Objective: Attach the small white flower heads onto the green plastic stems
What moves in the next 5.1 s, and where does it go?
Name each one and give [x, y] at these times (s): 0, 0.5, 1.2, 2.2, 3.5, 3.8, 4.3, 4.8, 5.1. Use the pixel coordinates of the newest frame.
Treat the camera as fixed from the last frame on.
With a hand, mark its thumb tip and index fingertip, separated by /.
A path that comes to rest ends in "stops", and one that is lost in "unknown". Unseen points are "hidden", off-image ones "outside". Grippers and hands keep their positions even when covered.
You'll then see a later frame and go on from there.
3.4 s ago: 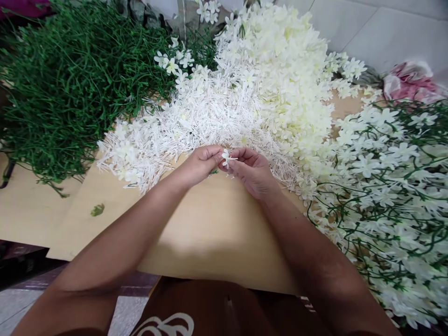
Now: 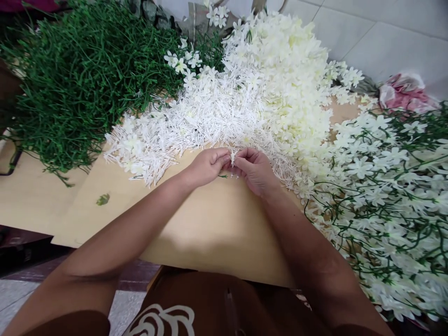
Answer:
green forked plastic stem: [223, 175] [199, 180] [221, 191] stops
small white flower head: [233, 157] [221, 162] [235, 169] stops
small white flower head: hidden hidden [240, 135] [236, 144] [234, 139] [229, 137] [231, 136] [235, 142] [236, 143]
left hand: [238, 157]/[224, 167] [216, 159]/[208, 167] [240, 134]/[240, 135] [229, 142]/[226, 148] [241, 139]/[233, 142] [232, 134]/[224, 143] [239, 129]/[227, 143] [239, 133]/[230, 146] [241, 133]/[229, 148]
right hand: [229, 158]/[238, 160] [224, 163]/[223, 170] [256, 144]/[254, 148] [247, 147]/[245, 151] [248, 146]/[247, 144] [249, 147]/[242, 145] [246, 148]/[238, 147] [238, 150]/[237, 148] [239, 150]/[237, 150]

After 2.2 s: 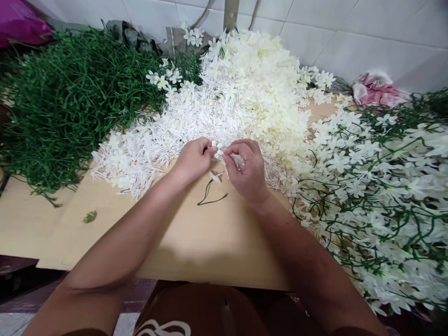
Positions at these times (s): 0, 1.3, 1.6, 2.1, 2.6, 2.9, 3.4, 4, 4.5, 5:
small white flower head: [218, 151] [215, 147] [212, 146] [212, 144] [217, 150] [218, 150] [221, 150] [225, 153] [209, 137] [221, 148]
left hand: [213, 150]/[210, 155] [222, 146]/[216, 150] [214, 142]/[207, 152] [219, 137]/[208, 151] [220, 141]/[212, 154] [222, 140]/[212, 156] [220, 143]/[215, 149] [221, 150]/[221, 150] [212, 133]/[204, 134] [221, 147]/[219, 142]
right hand: [228, 153]/[226, 157] [229, 152]/[228, 151] [230, 153]/[223, 152] [228, 154]/[220, 154] [220, 156]/[218, 155] [220, 157]/[218, 157] [225, 156]/[225, 157] [227, 154]/[228, 155] [247, 135]/[247, 133] [222, 149]/[227, 151]

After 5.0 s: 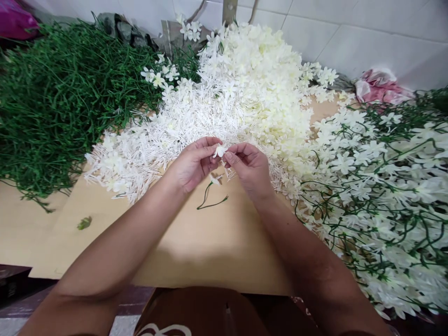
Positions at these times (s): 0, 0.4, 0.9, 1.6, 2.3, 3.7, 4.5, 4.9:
green forked plastic stem: [206, 202] [206, 202] [206, 202] [220, 193] [231, 185] [215, 174] [213, 179] [210, 179]
small white flower head: [216, 180] [216, 180] [216, 180] [220, 177] hidden [232, 175] [229, 181] [225, 180]
small white flower head: [221, 150] [222, 152] [224, 152] [231, 156] [235, 147] [228, 154] [223, 159] [219, 161]
left hand: [221, 149]/[219, 144] [223, 150]/[221, 145] [223, 153]/[222, 147] [219, 192]/[218, 191] [228, 193]/[225, 190] [222, 155]/[217, 157] [221, 155]/[215, 160] [226, 160]/[214, 163]
right hand: [222, 152]/[227, 153] [222, 152]/[227, 154] [225, 155]/[227, 157] [230, 154]/[234, 157] [230, 149]/[235, 144] [229, 154]/[231, 156] [223, 156]/[229, 157] [215, 162]/[224, 159]

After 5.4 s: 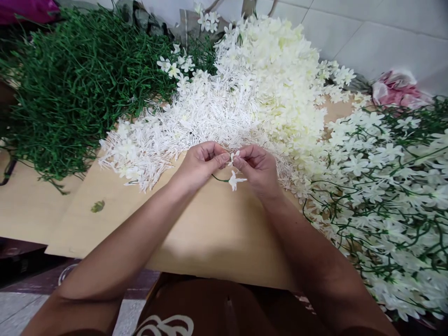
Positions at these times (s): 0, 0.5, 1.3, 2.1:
left hand: [239, 156]/[226, 161] [241, 159]/[225, 163] [237, 155]/[222, 172] [238, 159]/[222, 171]

